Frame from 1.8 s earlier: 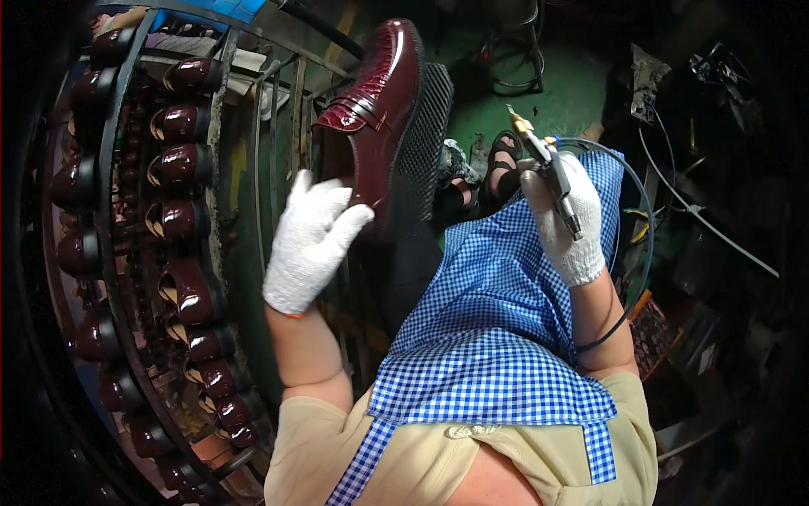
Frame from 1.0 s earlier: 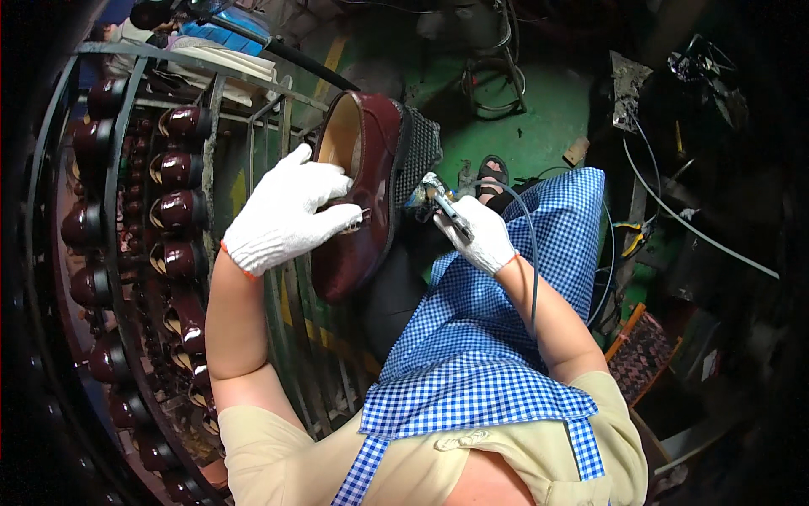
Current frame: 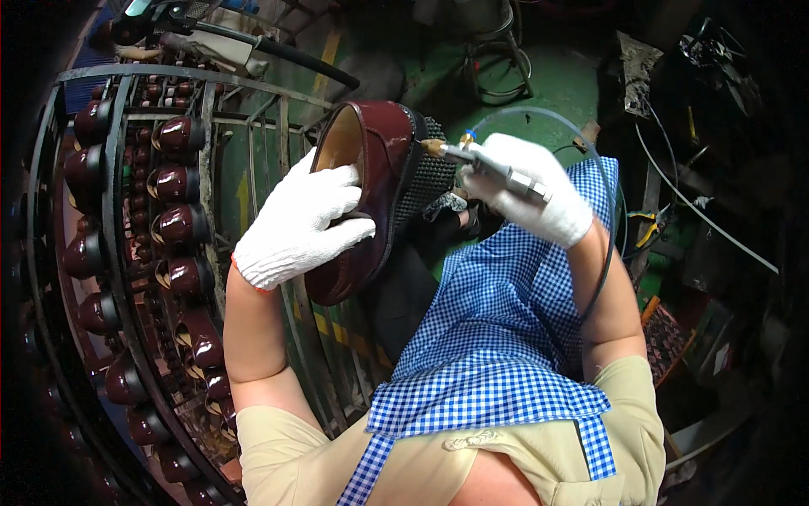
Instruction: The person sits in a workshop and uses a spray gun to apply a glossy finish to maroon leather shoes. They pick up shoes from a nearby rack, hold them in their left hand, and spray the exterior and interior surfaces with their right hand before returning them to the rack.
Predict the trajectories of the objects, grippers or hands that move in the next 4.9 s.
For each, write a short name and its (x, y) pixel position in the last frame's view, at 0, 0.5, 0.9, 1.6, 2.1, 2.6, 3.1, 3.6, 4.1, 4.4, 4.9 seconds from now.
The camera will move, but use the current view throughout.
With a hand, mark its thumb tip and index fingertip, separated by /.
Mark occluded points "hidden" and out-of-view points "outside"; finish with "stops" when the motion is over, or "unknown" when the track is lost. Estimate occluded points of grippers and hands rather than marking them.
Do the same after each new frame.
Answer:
metal spray gun with hose: (487, 164) (522, 142) (452, 196) (513, 176) (477, 120) (453, 87) (482, 88) (479, 102) (452, 105) (479, 107) (461, 115)
maroon leather loafer: (363, 196) (357, 203) (340, 230) (294, 260) (299, 427) (286, 459) (281, 447) (258, 467) stops
maroon leather loafer: (247, 454) (247, 454) (247, 454) (247, 454) (247, 454) (247, 454) (247, 454) (247, 454) (274, 466) (270, 454) (326, 137)
left hand: (366, 231)/(339, 216) (365, 234)/(338, 219) (322, 245)/(326, 198) (338, 268)/(319, 244) (323, 420)/(319, 416) (314, 468)/(317, 471) (279, 447)/(276, 447) (258, 423)/(244, 424) (288, 468)/(272, 466) (312, 477)/(284, 459) (382, 224)/(360, 217)
right hand: (468, 183)/(468, 168) (501, 146)/(506, 136) (450, 211)/(460, 204) (502, 184)/(500, 171) (463, 139)/(454, 112) (446, 107)/(435, 87) (469, 112)/(462, 92) (467, 116)/(461, 98) (437, 118)/(433, 89) (454, 122)/(464, 110) (440, 137)/(447, 112)

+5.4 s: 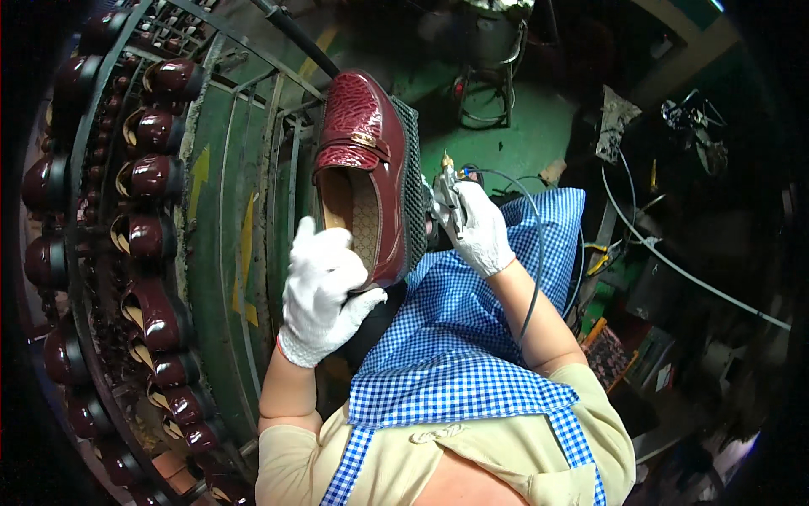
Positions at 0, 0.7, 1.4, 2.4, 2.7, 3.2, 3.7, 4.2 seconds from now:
metal spray gun with hose: (450, 194) (469, 262) (475, 285) (501, 179) (453, 207) (465, 269) (514, 311) (545, 279)
maroon leather loafer: (362, 177) (377, 184) (396, 190) (409, 171) (378, 187) (382, 191) (421, 189) (448, 178)
black mesh-covered swivel platform: (408, 177) (408, 177) (408, 181) (433, 175) (424, 157) (408, 167) (405, 154) hidden
left hand: (387, 297)/(353, 281) (340, 304)/(350, 300) (351, 310)/(377, 297) (453, 97)/(438, 78) (384, 100)/(376, 62) (332, 299)/(345, 269) (386, 284)/(437, 264) (441, 236)/(489, 179)
right hand: (435, 213)/(446, 197) (449, 277)/(456, 268) (454, 299)/(459, 291) (479, 192)/(484, 187) (429, 216)/(438, 202) (450, 281)/(455, 272) (494, 322)/(501, 309) (522, 289)/(533, 271)

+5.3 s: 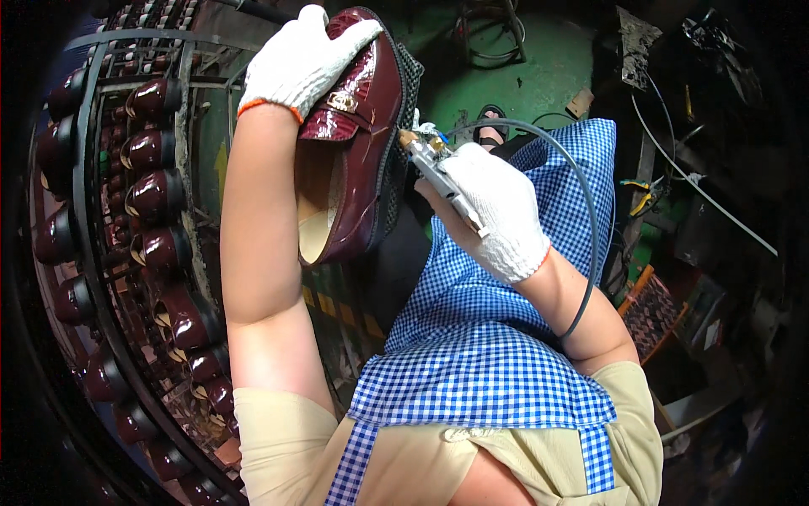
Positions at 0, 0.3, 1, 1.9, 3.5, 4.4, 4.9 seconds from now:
metal spray gun with hose: (442, 181) (429, 232) (452, 155) (446, 226) (472, 62) (470, 54) (464, 56)
maroon leather loafer: (349, 139) (347, 145) (333, 147) (315, 158) (277, 397) (243, 417) (243, 419)
black mesh-covered swivel platform: (402, 126) (387, 112) stops
left hand: (368, 32)/(311, 25) (361, 28)/(307, 31) (339, 255)/(324, 223) (355, 256)/(340, 241) (362, 394)/(367, 410) (297, 397)/(303, 411) (258, 414)/(264, 417)
right hand: (428, 192)/(436, 173) (423, 241)/(426, 227) (447, 168)/(455, 160) (428, 247)/(425, 228) (451, 67)/(455, 35) (452, 60)/(456, 26) (451, 66)/(452, 28)

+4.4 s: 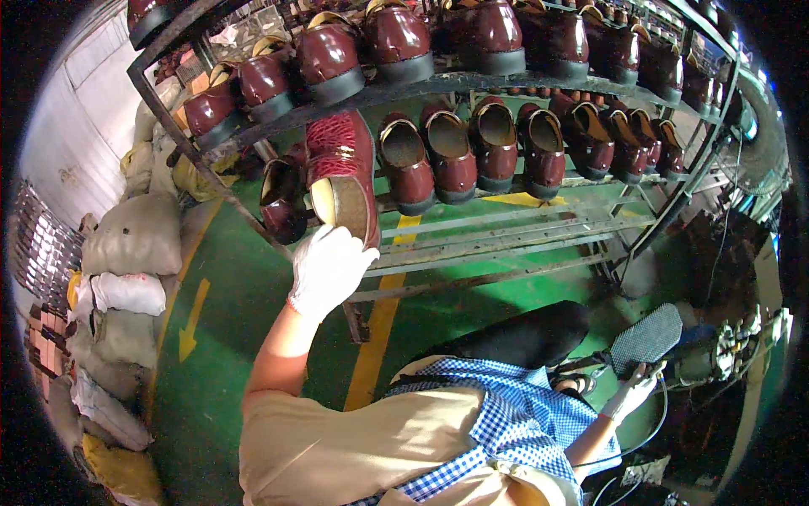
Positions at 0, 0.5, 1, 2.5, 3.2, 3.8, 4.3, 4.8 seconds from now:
metal spray gun with hose: (647, 373) (649, 372) (644, 375) (599, 368) (613, 405) (611, 411) (600, 436) (627, 439)
maroon leather loafer: (343, 177) (323, 168) (319, 175) (319, 175) (319, 175) (319, 175) hidden hidden
maroon leather loafer: (406, 161) (406, 161) (401, 153) (693, 343) (691, 359) (699, 368) (707, 387) (706, 385)
left hand: (368, 255)/(349, 262) (319, 186)/(312, 192) (402, 192)/(388, 158) (597, 341)/(620, 343) (593, 331)/(622, 340) (607, 344)/(629, 361) (630, 369)/(644, 381) (666, 382)/(683, 389)
right hand: (645, 364)/(663, 361) (645, 366)/(664, 361) (641, 366)/(658, 363) (588, 369)/(594, 376) (607, 398)/(608, 398) (608, 401)/(608, 405) (595, 427)/(598, 429) (627, 427)/(626, 431)

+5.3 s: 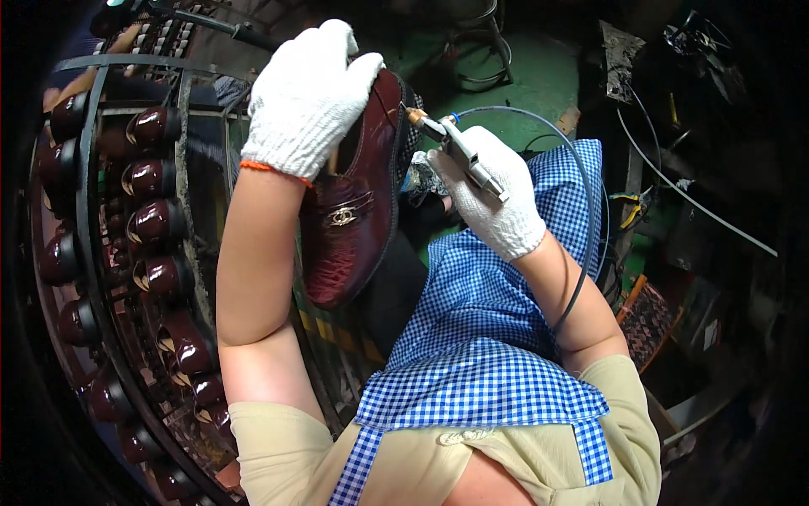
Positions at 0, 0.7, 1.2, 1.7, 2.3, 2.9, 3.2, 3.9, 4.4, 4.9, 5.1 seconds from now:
metal spray gun with hose: (460, 152) (460, 232) (497, 272) (535, 291) (549, 187) (477, 124) (442, 164) (408, 271) (471, 177) (458, 119) (453, 104)
maroon leather loafer: (350, 190) (351, 189) (360, 197) (379, 189) (392, 151) (354, 161) (341, 160) (336, 175) (318, 178) (259, 308) (267, 355)
black mesh-covered swivel platform: (404, 142) (398, 129) (378, 126) (359, 126) (380, 149) (398, 171) (390, 173) (375, 146) stops
left hand: (373, 61)/(342, 49) (328, 301)/(318, 261) (374, 304)/(405, 281) (406, 276)/(457, 224) (457, 159)/(445, 105) (412, 65)/(363, 55) (391, 57)/(336, 50) (368, 48)/(313, 61) (316, 283)/(304, 254) (344, 386)/(329, 385) (367, 416)/(361, 416)
right hand: (433, 169)/(437, 160) (438, 246)/(446, 236) (479, 288)/(488, 279) (510, 307)/(521, 294) (521, 199)/(530, 193) (448, 134)/(458, 131) (420, 173)/(430, 162) (402, 274)/(402, 261) (456, 188)/(456, 167) (432, 128)/(438, 103) (430, 106)/(443, 72)

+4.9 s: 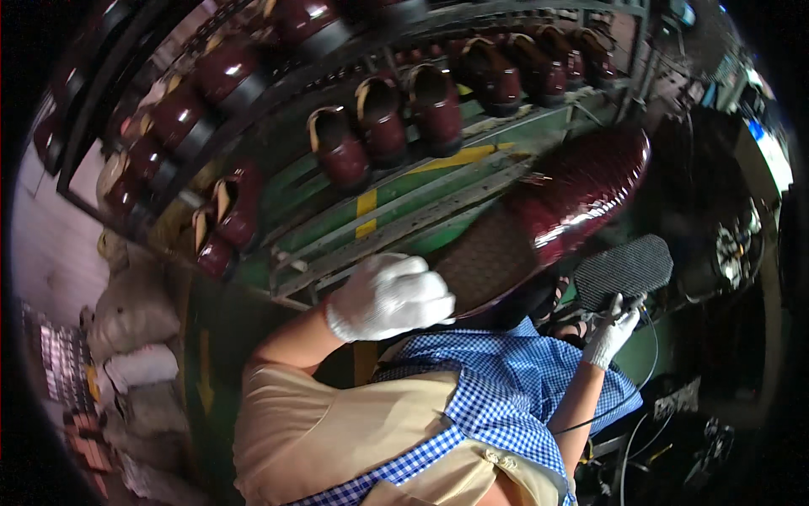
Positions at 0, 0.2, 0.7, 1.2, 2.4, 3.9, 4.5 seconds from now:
metal spray gun with hose: (624, 311) (632, 303) (649, 301) (639, 305) (616, 299) (603, 351) (612, 335)
maroon leather loafer: (537, 225) (398, 209) (302, 192) (281, 163) hidden hidden hidden
maroon leather loafer: (338, 147) (338, 147) (338, 147) (349, 127) (604, 215) (672, 269) (672, 276)
left hand: (435, 321)/(448, 309) (351, 339)/(359, 335) (329, 269)/(311, 266) (354, 170)/(333, 126) (511, 273)/(505, 240) (561, 270)/(592, 285) (555, 261)/(585, 278)
right hand: (616, 295)/(628, 291) (630, 289)/(649, 287) (642, 291)/(660, 286) (633, 296)/(641, 298) (600, 291)/(629, 284) (593, 343)/(598, 342) (604, 325)/(606, 328)

